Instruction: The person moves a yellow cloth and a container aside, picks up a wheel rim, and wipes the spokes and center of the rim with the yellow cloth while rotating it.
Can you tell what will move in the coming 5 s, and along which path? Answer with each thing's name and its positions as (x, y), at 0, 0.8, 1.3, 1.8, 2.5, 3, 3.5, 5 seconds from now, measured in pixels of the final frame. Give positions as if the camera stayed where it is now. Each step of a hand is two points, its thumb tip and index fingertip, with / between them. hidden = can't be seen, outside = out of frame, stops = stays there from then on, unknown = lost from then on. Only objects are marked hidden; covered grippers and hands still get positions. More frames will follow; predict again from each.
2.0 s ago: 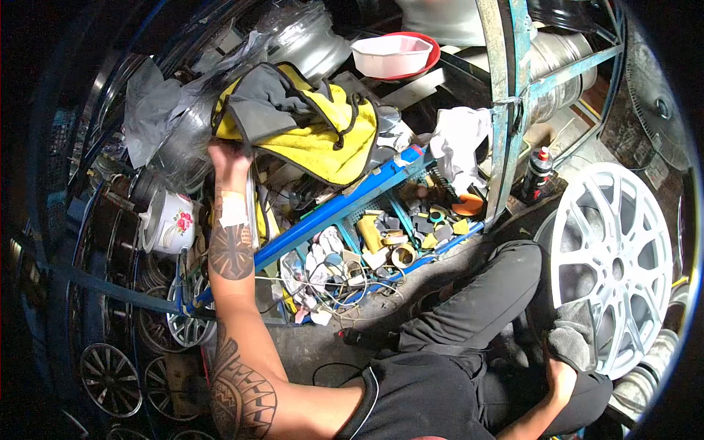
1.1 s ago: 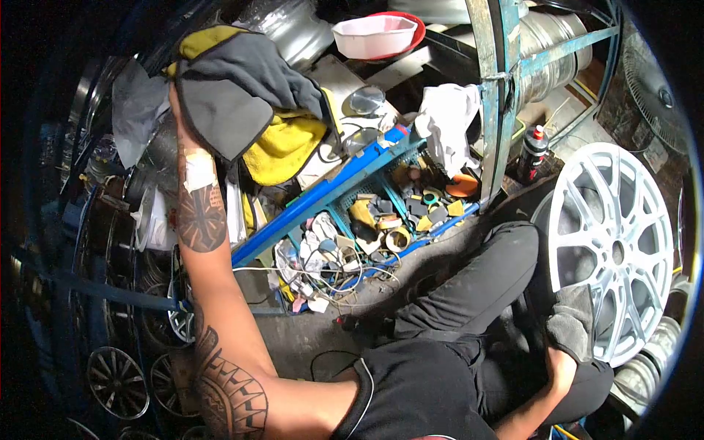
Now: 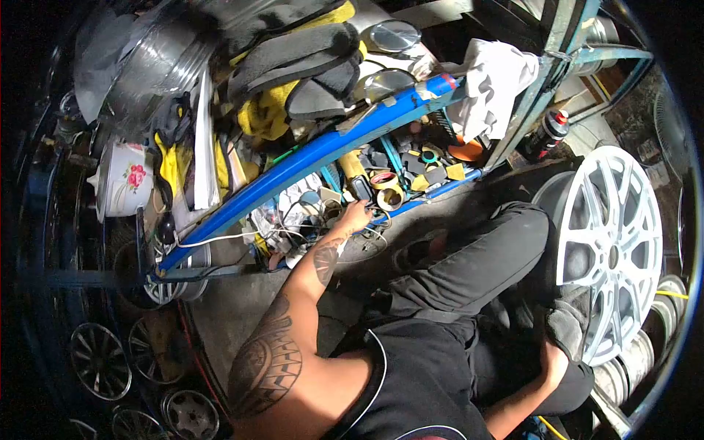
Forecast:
silver alloy wheel rim: (611, 256) (611, 256) (611, 256) (611, 256) (612, 256) (598, 252) (592, 250) (594, 256)
olive-yellow and grey microfiber cloth: (567, 328) (568, 319) (547, 339) (546, 298) (624, 322) (582, 321) (569, 330) (597, 319)
small flat black case: (360, 189) (342, 79) (386, 46) (386, 46) (386, 46) (386, 46) hidden hidden
left hand: (371, 211)/(367, 199) (349, 95)/(347, 95) (471, 121)/(468, 109) (586, 204)/(595, 183) (566, 248)/(554, 220) (590, 160)/(600, 152) (601, 155)/(600, 139) (604, 155)/(594, 145)
right hand: (544, 334)/(553, 327) (538, 340)/(549, 326) (542, 349)/(556, 333) (540, 312)/(548, 291) (625, 312)/(616, 328) (583, 311)/(570, 327) (542, 340)/(556, 337) (594, 295)/(593, 302)

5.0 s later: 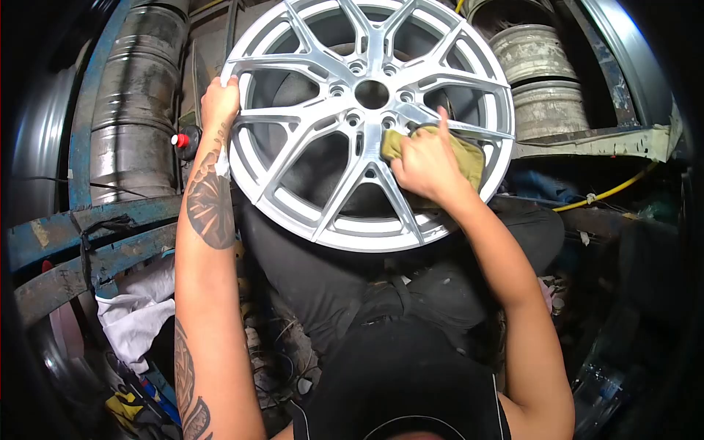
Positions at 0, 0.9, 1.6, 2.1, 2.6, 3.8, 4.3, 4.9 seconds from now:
olive-yellow and grey microfiber cloth: (440, 154) (520, 149) (408, 131) (431, 204) (450, 202) (407, 242) (391, 212) (385, 198)
right hand: (401, 157)/(414, 154) (548, 190)/(538, 163) (391, 148)/(396, 142) (421, 236)/(424, 227) (444, 222)/(444, 213) (418, 246)/(421, 222) (395, 194)/(400, 170) (378, 167)/(382, 158)

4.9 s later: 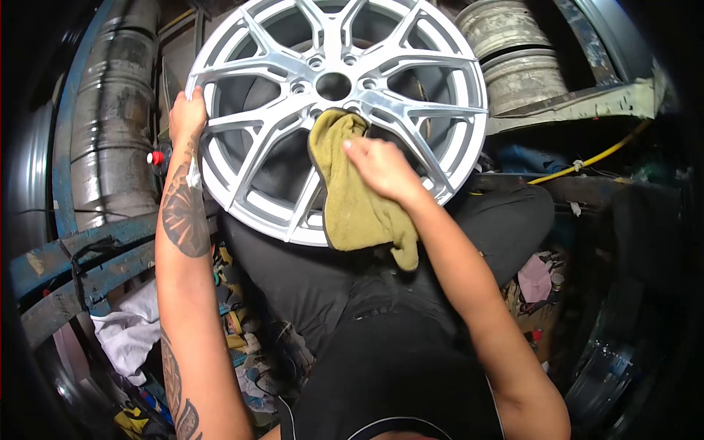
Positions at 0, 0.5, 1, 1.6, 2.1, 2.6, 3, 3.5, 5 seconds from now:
silver alloy wheel rim: (333, 89) (330, 89) (337, 93) (329, 105) (329, 98) (330, 99) (330, 100) (330, 99) hidden
olive-yellow and grey microfiber cloth: (356, 189) (459, 168) (450, 111) (433, 160) (398, 155) (397, 164) (383, 166) (394, 166) (398, 154)
left hand: (197, 87)/(185, 95) (178, 102)/(182, 96) (264, 212)/(237, 212) (217, 181)/(190, 167) stops
right hand: (344, 159)/(350, 149) (475, 173)/(484, 151) (436, 95)/(454, 105) (447, 122)/(427, 140) (343, 124)/(346, 117) (365, 125)/(370, 107) (351, 161)/(368, 112) (339, 174)/(349, 123) (369, 154)/(370, 124)

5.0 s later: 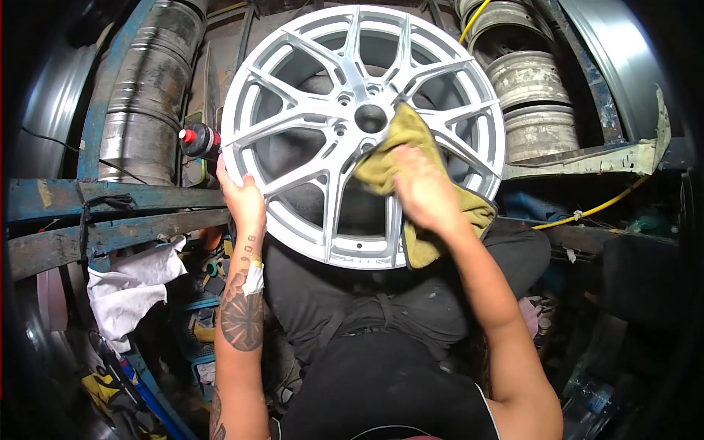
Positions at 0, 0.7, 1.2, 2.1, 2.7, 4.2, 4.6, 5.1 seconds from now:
olive-yellow and grey microfiber cloth: (420, 181) (553, 229) (431, 200) (432, 213) (439, 207) (433, 217) (476, 213) (434, 212)
right hand: (395, 177)/(400, 150) (591, 244)/(582, 214) (386, 203)/(379, 173) (416, 267)/(426, 262) (408, 196)/(411, 216) (429, 244)/(436, 256) (500, 172)/(483, 167) (412, 162)/(404, 174)

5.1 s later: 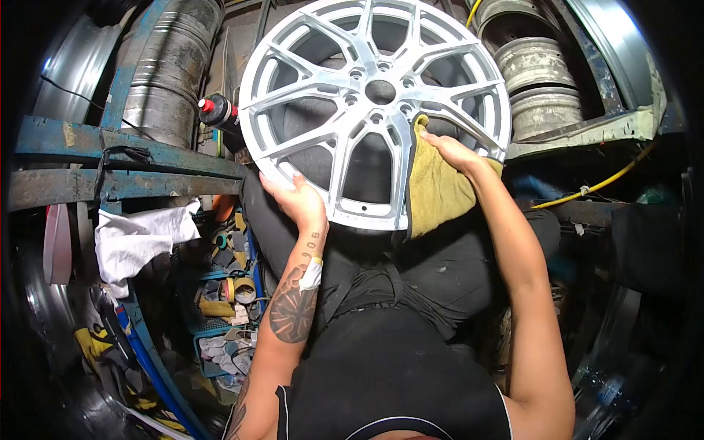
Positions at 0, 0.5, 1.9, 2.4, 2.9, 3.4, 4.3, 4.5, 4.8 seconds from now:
olive-yellow and grey microfiber cloth: (442, 183) (369, 185) (470, 159) (431, 161) (428, 166) (430, 221) (424, 208) (428, 182) (445, 223)
left hand: (296, 174)/(260, 170) (255, 124)/(239, 102) (254, 122)/(242, 104) stops
right hand: (420, 132)/(413, 147) (397, 147)/(382, 140) (517, 127)/(489, 115) (399, 151)/(403, 135) (376, 159)/(393, 172) (419, 234)/(426, 223) (426, 214)/(431, 201) (410, 165)/(415, 152) (449, 246)/(453, 233)

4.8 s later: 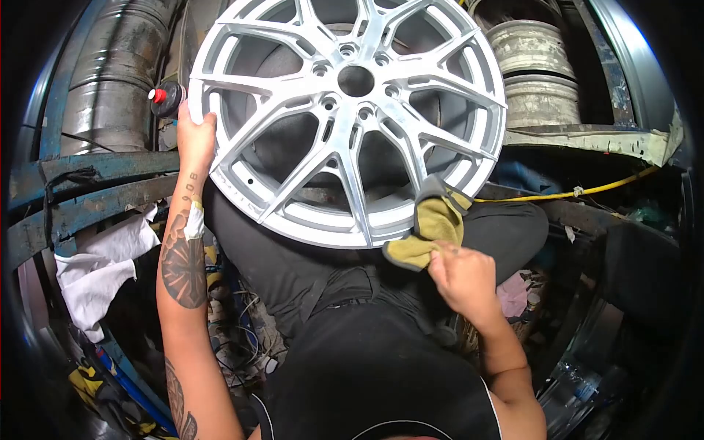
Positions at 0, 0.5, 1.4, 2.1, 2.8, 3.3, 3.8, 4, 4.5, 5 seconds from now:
olive-yellow and grey microfiber cloth: (431, 225) (460, 193) (485, 133) (388, 168) (390, 169) (401, 173) (408, 175) (402, 165) (406, 210) (409, 193)
left hand: (210, 112)/(198, 96) (210, 112)/(200, 97) (265, 197)/(236, 190) (227, 122)/(195, 115) (228, 123)/(197, 116) (229, 121)/(197, 117) (228, 120)/(195, 116) (228, 122)/(196, 117) (227, 123)/(202, 119) (228, 123)/(204, 119)
right hand: (436, 253)/(440, 237) (444, 224)/(448, 205) (458, 130)/(462, 143) (317, 140)/(337, 99) (353, 144)/(368, 91) (371, 165)/(405, 130) (369, 137)/(378, 116) (377, 165)/(372, 141) (402, 230)/(404, 218) (397, 236)/(399, 230)

